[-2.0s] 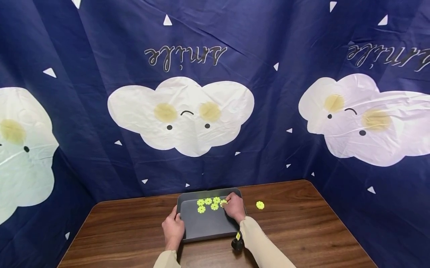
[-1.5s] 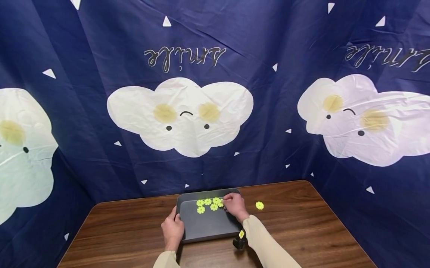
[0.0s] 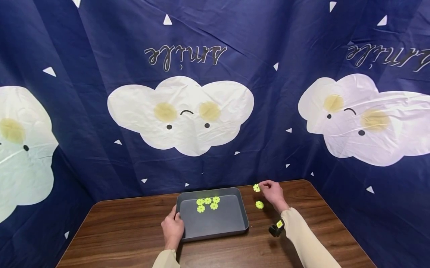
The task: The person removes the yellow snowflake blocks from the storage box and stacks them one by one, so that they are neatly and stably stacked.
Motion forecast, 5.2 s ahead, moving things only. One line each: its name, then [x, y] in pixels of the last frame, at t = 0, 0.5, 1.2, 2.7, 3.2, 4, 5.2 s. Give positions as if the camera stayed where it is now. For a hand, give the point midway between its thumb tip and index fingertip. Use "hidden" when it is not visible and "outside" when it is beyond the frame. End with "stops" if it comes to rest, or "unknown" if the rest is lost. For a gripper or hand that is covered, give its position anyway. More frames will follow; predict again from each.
yellow snowflake block: [257, 188] [259, 199] [259, 203] stops
right hand: [255, 186] [258, 197] [257, 203] [257, 202] [257, 200] [224, 189] [211, 209]

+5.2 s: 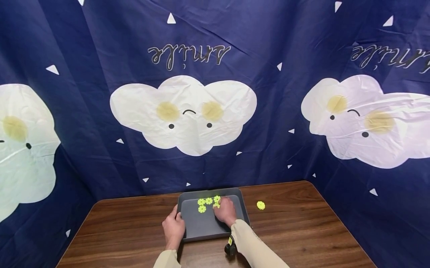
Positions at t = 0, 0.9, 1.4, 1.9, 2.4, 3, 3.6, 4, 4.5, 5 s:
yellow snowflake block: [216, 205] [217, 206] [225, 198] [241, 189] [255, 193] [259, 202] stops
right hand: [212, 209] [214, 205] [221, 196] [238, 187] [252, 191] [257, 201] stops

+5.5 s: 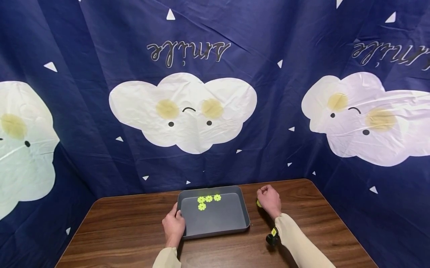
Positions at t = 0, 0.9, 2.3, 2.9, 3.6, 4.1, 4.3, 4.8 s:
yellow snowflake block: [217, 197] [217, 197] [219, 197] [224, 190] [248, 184] [259, 192] [260, 196] [260, 201]
right hand: [255, 192] [214, 195] [215, 199] [221, 191] [245, 183] [256, 190] [257, 194] [258, 200]

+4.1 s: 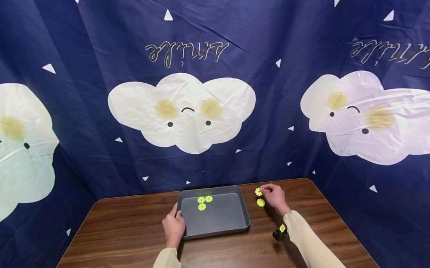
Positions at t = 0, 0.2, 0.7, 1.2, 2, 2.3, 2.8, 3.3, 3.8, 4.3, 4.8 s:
yellow snowflake block: [259, 192] [259, 195] [260, 200] stops
right hand: [256, 190] [257, 194] [257, 199] [258, 200] [259, 200] [257, 195] [229, 184] [205, 191] [196, 207] stops

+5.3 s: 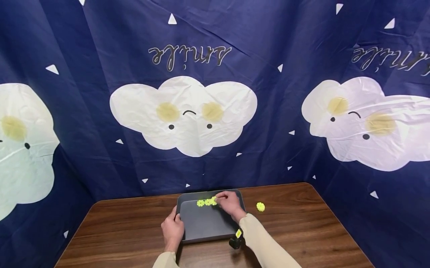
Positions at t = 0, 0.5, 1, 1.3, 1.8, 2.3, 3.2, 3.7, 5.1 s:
yellow snowflake block: [214, 200] [238, 188] [254, 190] [259, 197] [261, 204] stops
right hand: [210, 200] [233, 186] [251, 189] [255, 195] [257, 202] [257, 204] [257, 203] [254, 194] [203, 205]

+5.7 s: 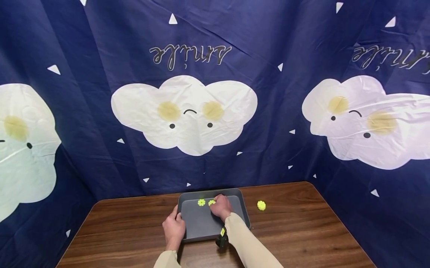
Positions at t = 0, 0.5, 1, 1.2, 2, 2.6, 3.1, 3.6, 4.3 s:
yellow snowflake block: [212, 203] [215, 199] [221, 193] [226, 189] [258, 195] [260, 204] [261, 204] [261, 204] hidden
right hand: [207, 205] [211, 201] [217, 192] [223, 188] [254, 193] [256, 202] [258, 203] [258, 204] [240, 190]

